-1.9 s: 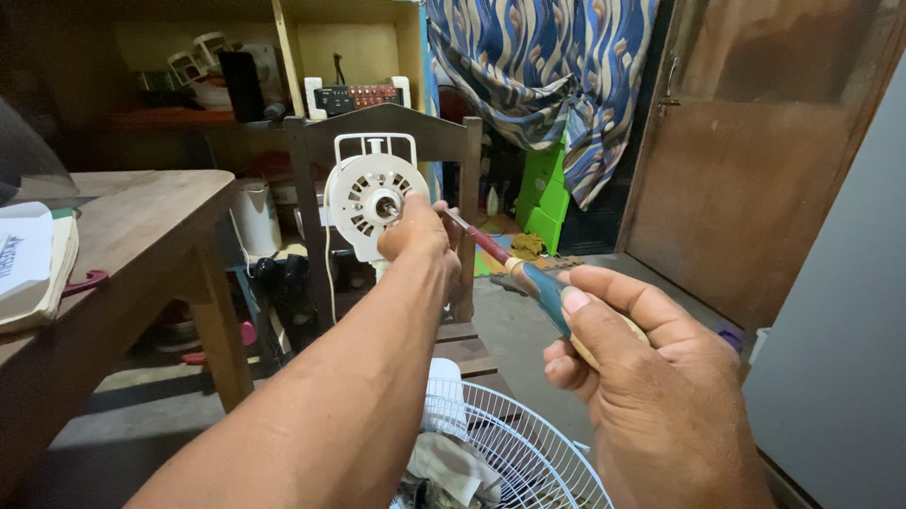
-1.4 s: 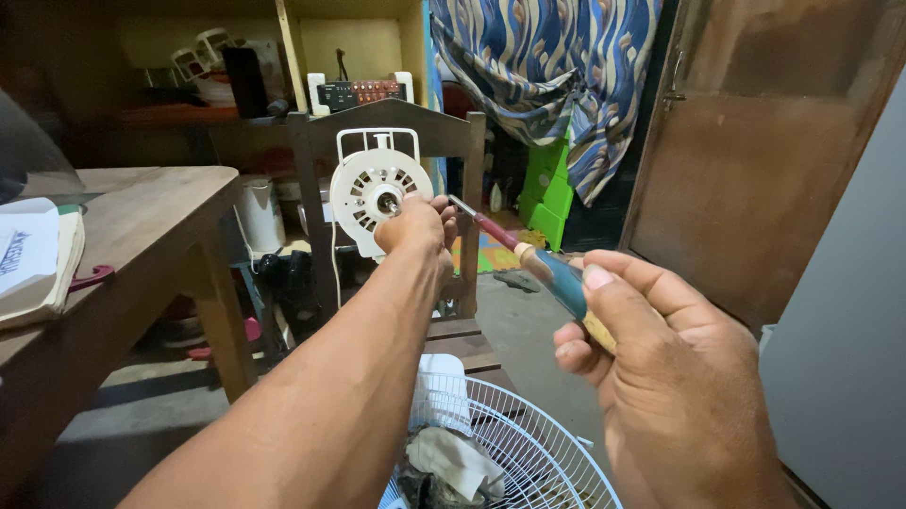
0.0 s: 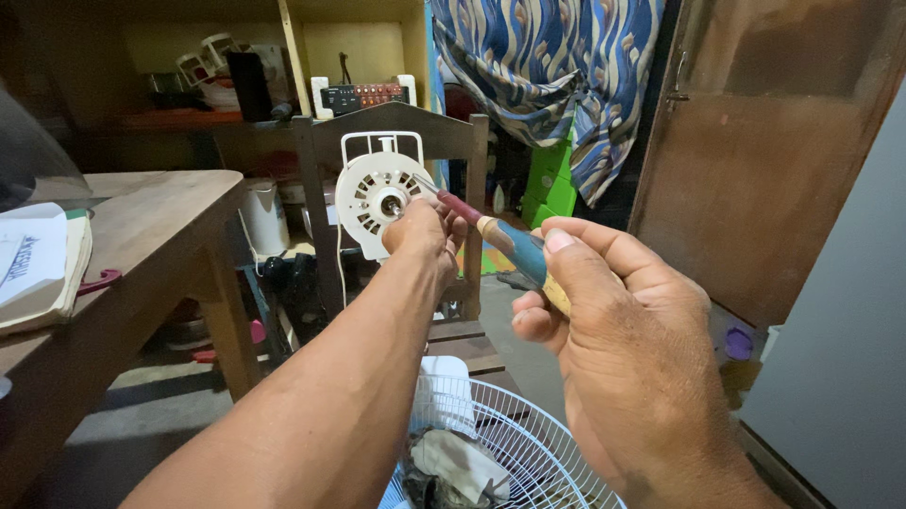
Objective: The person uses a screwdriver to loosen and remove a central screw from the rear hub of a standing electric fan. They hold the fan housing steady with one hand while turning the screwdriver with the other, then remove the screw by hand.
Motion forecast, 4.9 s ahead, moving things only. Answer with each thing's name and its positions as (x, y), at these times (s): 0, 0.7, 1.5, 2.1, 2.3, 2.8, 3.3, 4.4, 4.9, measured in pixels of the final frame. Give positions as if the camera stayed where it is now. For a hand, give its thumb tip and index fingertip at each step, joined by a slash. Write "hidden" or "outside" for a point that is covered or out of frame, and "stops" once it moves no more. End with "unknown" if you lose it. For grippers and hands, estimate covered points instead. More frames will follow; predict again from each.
screwdriver with blue and yellow handle: (510, 242) (468, 239) (455, 232) (464, 205) (457, 212) (467, 221) (468, 224) (449, 219) (462, 214)
left hand: (425, 199)/(438, 196) (331, 206)/(328, 221) (372, 193)/(373, 158) (368, 196)/(371, 157) (365, 196)/(369, 158) (360, 177)/(365, 159) (361, 179)/(364, 156) (369, 178)/(360, 170) (449, 169)/(454, 196)
right hand: (561, 239)/(537, 233) (510, 232)/(491, 228) (487, 227)/(450, 234) (494, 186)/(474, 208) (479, 227)/(471, 244) (498, 236)/(482, 237) (488, 248)/(488, 242) (465, 258)/(464, 215) (501, 174)/(484, 206)

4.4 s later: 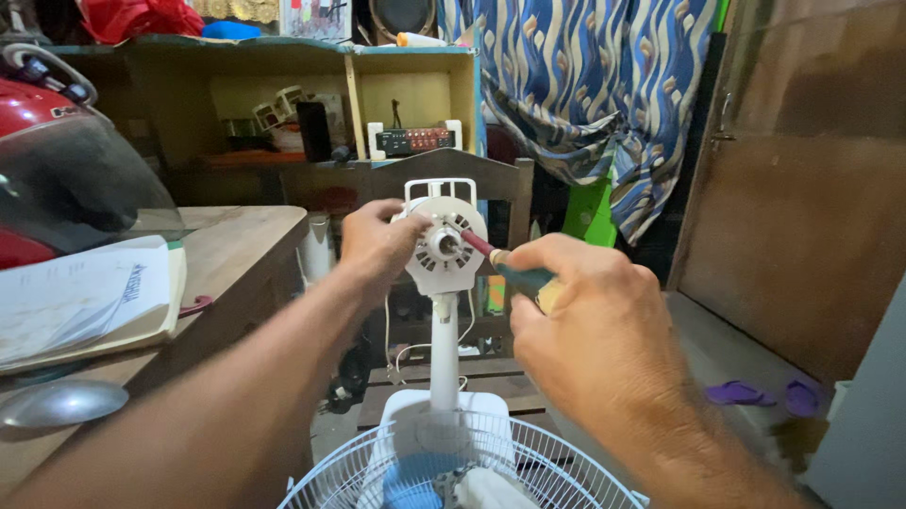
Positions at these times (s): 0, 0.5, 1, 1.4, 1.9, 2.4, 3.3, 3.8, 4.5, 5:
screwdriver with blue and yellow handle: (510, 263) (519, 257) (507, 264) (502, 248) (504, 259) (519, 264) (513, 235) (522, 233) (518, 252) (531, 247)
left hand: (429, 219)/(419, 212) (504, 214)/(509, 239) (483, 226)/(497, 236) (480, 220)/(491, 238) (476, 220)/(486, 240) (429, 238)/(439, 253) (425, 214)/(430, 200) stops
right hand: (525, 300)/(523, 259) (562, 225)/(541, 251) (540, 249)/(524, 276) (520, 276)/(538, 263) (532, 258)/(510, 285) (573, 256)/(547, 279) (517, 245)/(556, 217) (527, 259)/(559, 215) (549, 233)/(577, 224) (542, 267)/(574, 240)

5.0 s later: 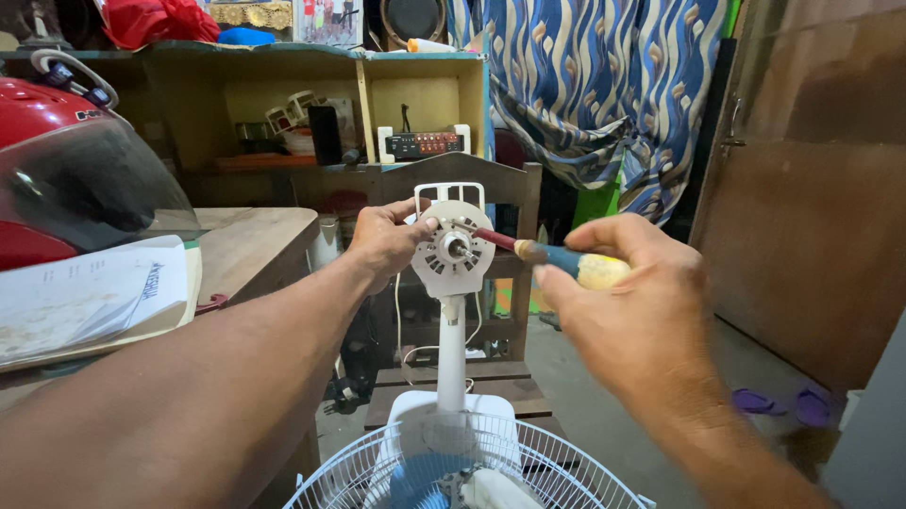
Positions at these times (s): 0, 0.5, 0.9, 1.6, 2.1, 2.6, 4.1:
screwdriver with blue and yellow handle: (542, 254) (533, 268) (531, 264) (540, 271) (530, 282) (513, 317) (499, 303)
left hand: (436, 223)/(436, 205) (435, 224)/(434, 205) (437, 224)/(436, 207) (436, 222)/(437, 205) (435, 225)/(436, 205) (442, 266)/(450, 213) (442, 266)/(445, 211)
right hand: (554, 275)/(585, 249) (547, 303)/(545, 265) (575, 258)/(529, 276) (578, 261)/(549, 269) (554, 285)/(523, 282) (545, 330)/(532, 318) (521, 298)/(507, 305)

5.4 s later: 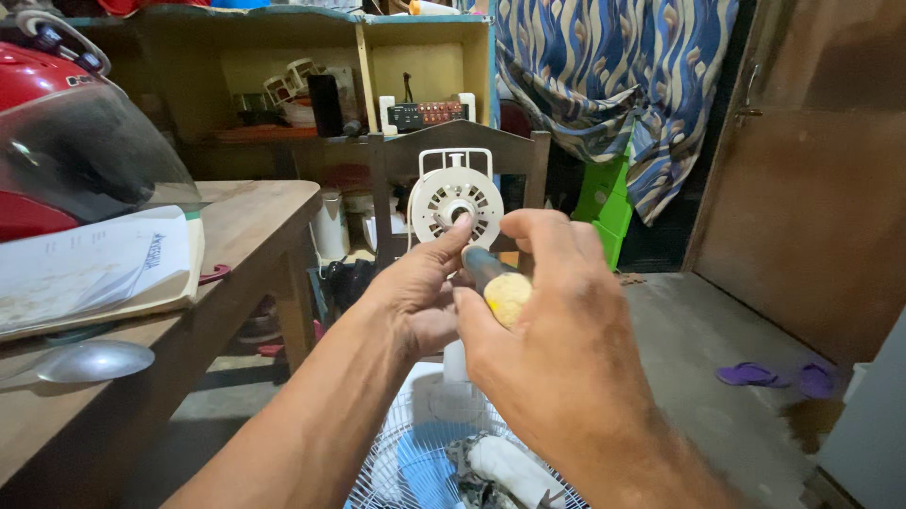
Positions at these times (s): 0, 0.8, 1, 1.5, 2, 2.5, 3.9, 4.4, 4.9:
screwdriver with blue and yellow handle: (481, 267) (484, 264) (484, 262) (484, 264) (486, 264) (490, 263) (429, 274) (455, 253) (458, 270)
notebook with loose white papers: (99, 269) (99, 269) (18, 280) outside outside stops
left hand: (459, 221)/(486, 243) (127, 216)/(175, 238) (110, 210)/(143, 233) (138, 240)/(124, 247) (160, 282)/(141, 269) (162, 293)/(136, 276) (433, 214)/(460, 238) (443, 215)/(465, 230) (454, 220)/(474, 233)
right hand: (471, 296)/(512, 228) (482, 287)/(501, 251) (483, 285)/(503, 255) (483, 290)/(504, 259) (486, 289)/(505, 255) (491, 294)/(509, 257) (385, 328)/(413, 248) (424, 293)/(448, 222) (422, 303)/(446, 234)

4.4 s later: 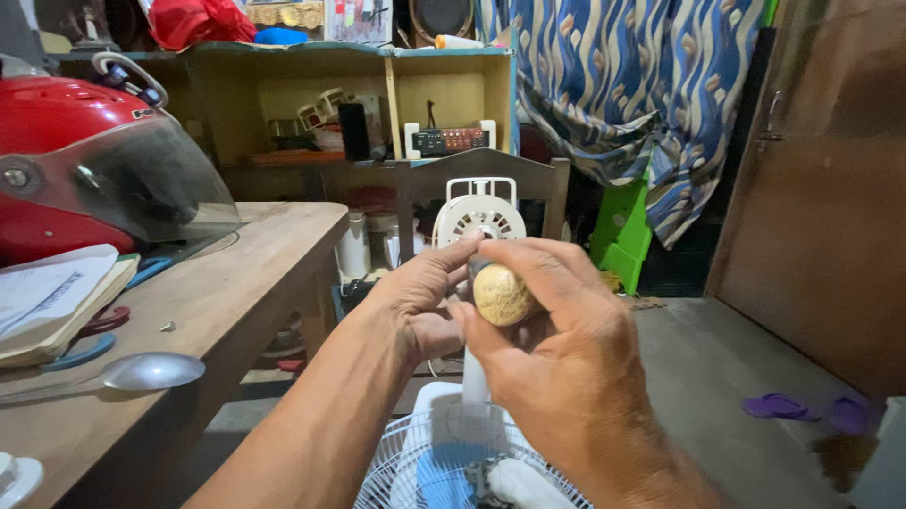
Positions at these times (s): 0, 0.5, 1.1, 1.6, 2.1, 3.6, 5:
right hand: (460, 313)/(484, 248) (458, 322)/(481, 258) (459, 328)/(495, 263) (454, 333)/(481, 254) (456, 324)/(493, 253) (466, 296)/(505, 236) (472, 313)/(501, 252)

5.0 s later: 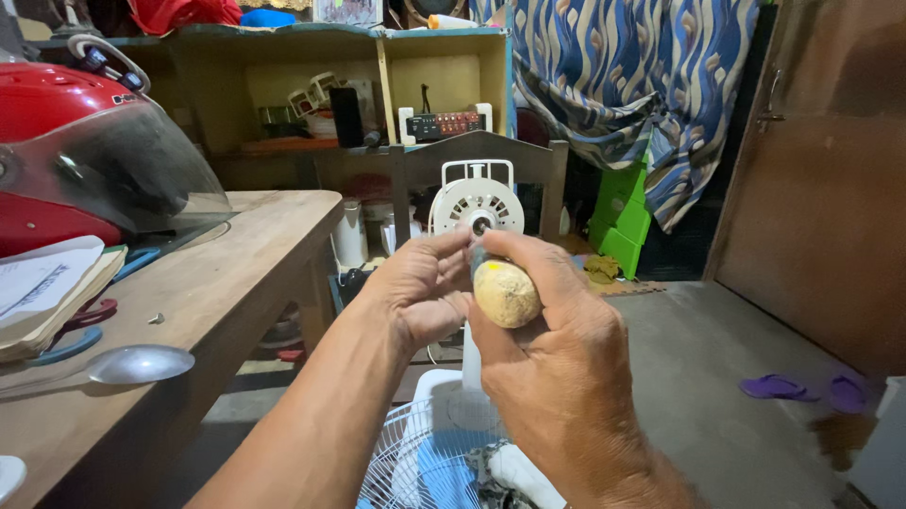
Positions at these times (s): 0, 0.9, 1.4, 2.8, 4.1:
left hand: (465, 228)/(478, 235) (464, 232)/(486, 241) (468, 227)/(485, 235) (471, 229)/(490, 233) (445, 226)/(461, 233)
right hand: (462, 304)/(491, 239) (451, 313)/(484, 245) (456, 307)/(489, 242) (457, 304)/(493, 245) (478, 315)/(510, 255)

